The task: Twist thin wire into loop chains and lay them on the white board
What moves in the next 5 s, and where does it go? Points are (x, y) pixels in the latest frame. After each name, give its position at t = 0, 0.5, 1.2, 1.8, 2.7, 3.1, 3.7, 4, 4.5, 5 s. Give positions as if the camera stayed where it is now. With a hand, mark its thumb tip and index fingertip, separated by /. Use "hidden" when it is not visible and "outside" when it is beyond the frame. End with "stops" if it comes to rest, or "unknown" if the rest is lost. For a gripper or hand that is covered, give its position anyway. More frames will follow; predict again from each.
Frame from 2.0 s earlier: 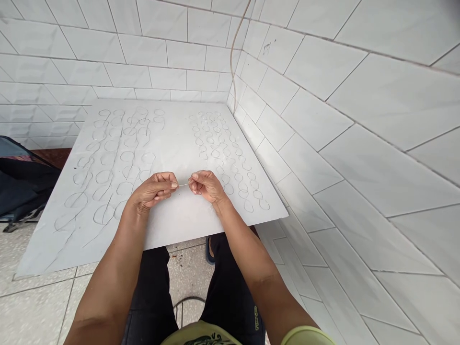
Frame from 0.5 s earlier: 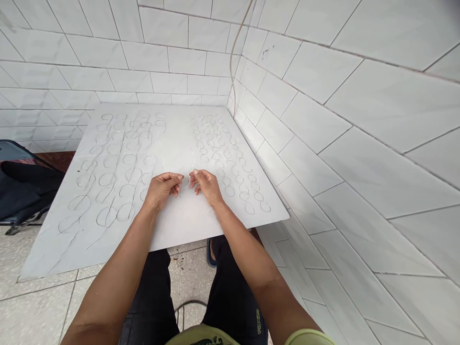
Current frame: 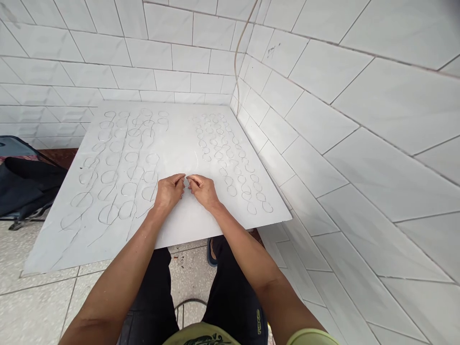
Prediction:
thin wire loop piece: (185, 177) (187, 177) (188, 178) (188, 178) (190, 186) (189, 188) (187, 178) (189, 175) (187, 172) (181, 163)
left hand: (185, 181)/(189, 179) (186, 177)/(186, 179) (188, 178)/(187, 179) (186, 181)/(184, 183) (189, 190)/(187, 192) (187, 197)/(184, 197) (189, 180)/(186, 185) (181, 175)/(173, 163) (182, 169)/(181, 170) (179, 161)/(174, 154)
right hand: (191, 181)/(185, 184) (191, 180)/(186, 184) (191, 181)/(186, 187) (196, 172)/(190, 179) (199, 172)/(194, 182) (193, 179)/(186, 178) (190, 178)/(187, 180) (193, 176)/(193, 183) (192, 177)/(193, 183) (186, 164)/(188, 169)

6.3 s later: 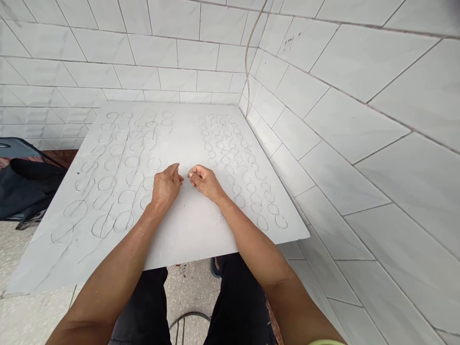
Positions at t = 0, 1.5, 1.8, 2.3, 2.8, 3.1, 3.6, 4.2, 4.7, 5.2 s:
left hand: (177, 170)/(182, 167) (176, 166)/(177, 161) (180, 170)/(179, 164) (180, 169)/(182, 179) (180, 168)/(177, 159) (176, 167)/(179, 174) (179, 167)/(183, 172) (182, 170)/(183, 163) (184, 172)/(188, 164) (189, 172)/(186, 169)
right hand: (189, 175)/(190, 179) (193, 171)/(189, 177) (192, 172)/(188, 178) (190, 174)/(186, 179) (196, 168)/(192, 173) (189, 174)/(188, 175) (189, 171)/(187, 171) (199, 162)/(192, 166) (201, 162)/(197, 168) (201, 162)/(199, 167)

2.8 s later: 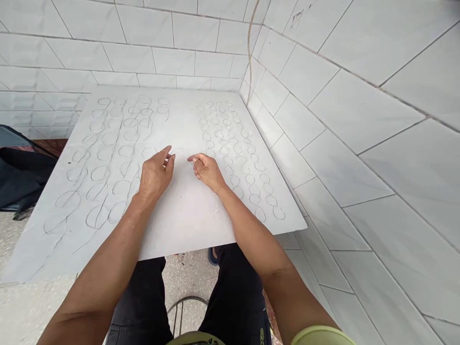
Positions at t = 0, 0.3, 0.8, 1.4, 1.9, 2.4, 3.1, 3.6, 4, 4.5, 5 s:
left hand: (175, 158)/(173, 148) (171, 156)/(175, 164) (175, 157)/(179, 162) (178, 160)/(179, 152) (180, 162)/(184, 154) (186, 162)/(182, 159) (181, 159)/(181, 168) (185, 163)/(186, 154) (187, 162)/(186, 162) (184, 161)/(185, 149) (182, 159)/(187, 158)
right hand: (192, 158)/(189, 163) (186, 164)/(184, 165) (185, 161)/(183, 161) (196, 151)/(188, 155) (197, 151)/(194, 158) (198, 151)/(195, 157) (196, 152)/(195, 159) (195, 153)/(194, 160) (197, 151)/(195, 159) stops

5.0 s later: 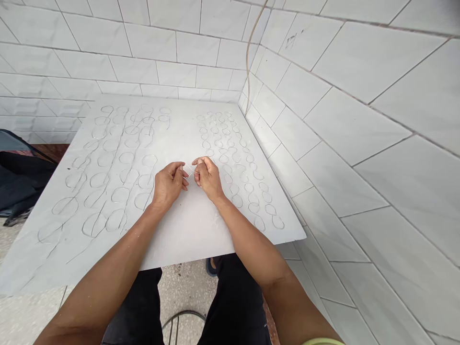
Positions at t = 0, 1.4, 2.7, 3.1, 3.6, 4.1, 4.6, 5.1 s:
thin wire loop piece: (190, 167) (182, 179) (216, 182) hidden hidden hidden hidden hidden
left hand: (183, 167)/(187, 166) (182, 163)/(182, 170) (179, 163)/(176, 161) (180, 163)/(179, 161) (184, 165)/(183, 163) (184, 166)/(184, 165) (188, 173)/(186, 165) (188, 180)/(190, 175)
right hand: (200, 159)/(195, 165) (189, 186)/(194, 188) (222, 186)/(219, 184) (195, 203)/(197, 187) (194, 202)/(200, 185) (196, 197)/(202, 182) (200, 197)/(204, 181) (177, 154)/(176, 140)

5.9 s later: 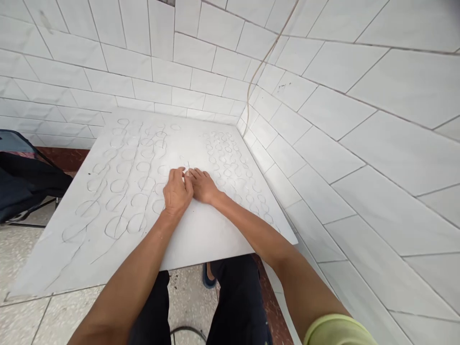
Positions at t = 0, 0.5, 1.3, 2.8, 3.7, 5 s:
thin wire loop piece: (188, 170) (197, 198) (202, 180) (207, 185) (206, 184) (210, 184)
left hand: (188, 175)/(187, 169) (187, 181)/(191, 184) (197, 174)/(198, 182) (205, 181)/(203, 184) (204, 180)/(202, 183) (208, 182)/(205, 185)
right hand: (188, 184)/(187, 173) (199, 213)/(195, 197) (208, 183)/(202, 187) (206, 185)/(201, 191) (204, 187)/(201, 191) (208, 185)/(207, 190)

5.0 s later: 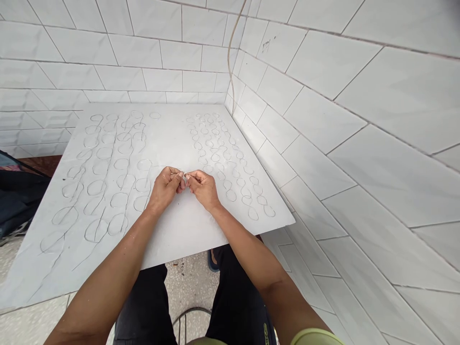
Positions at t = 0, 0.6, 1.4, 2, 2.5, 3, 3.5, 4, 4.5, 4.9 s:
thin wire loop piece: (185, 175) (185, 177) (185, 178) (191, 174) (187, 176) (186, 179) (188, 181) (187, 182) (175, 269) (156, 322)
left hand: (184, 173)/(183, 177) (186, 174)/(185, 180) (185, 173)/(184, 183) (187, 174)/(189, 174) (183, 176)/(188, 176) (185, 180)/(187, 183) (186, 182)/(187, 184) (184, 184)/(184, 184) (172, 267)/(172, 260) (150, 327)/(154, 303)
right hand: (187, 176)/(187, 181) (187, 178)/(186, 185) (187, 179)/(187, 182) (194, 173)/(193, 177) (190, 174)/(190, 177) (192, 180)/(189, 177) (193, 181)/(187, 184) (191, 181)/(188, 183) (180, 269)/(179, 274) (158, 330)/(161, 344)

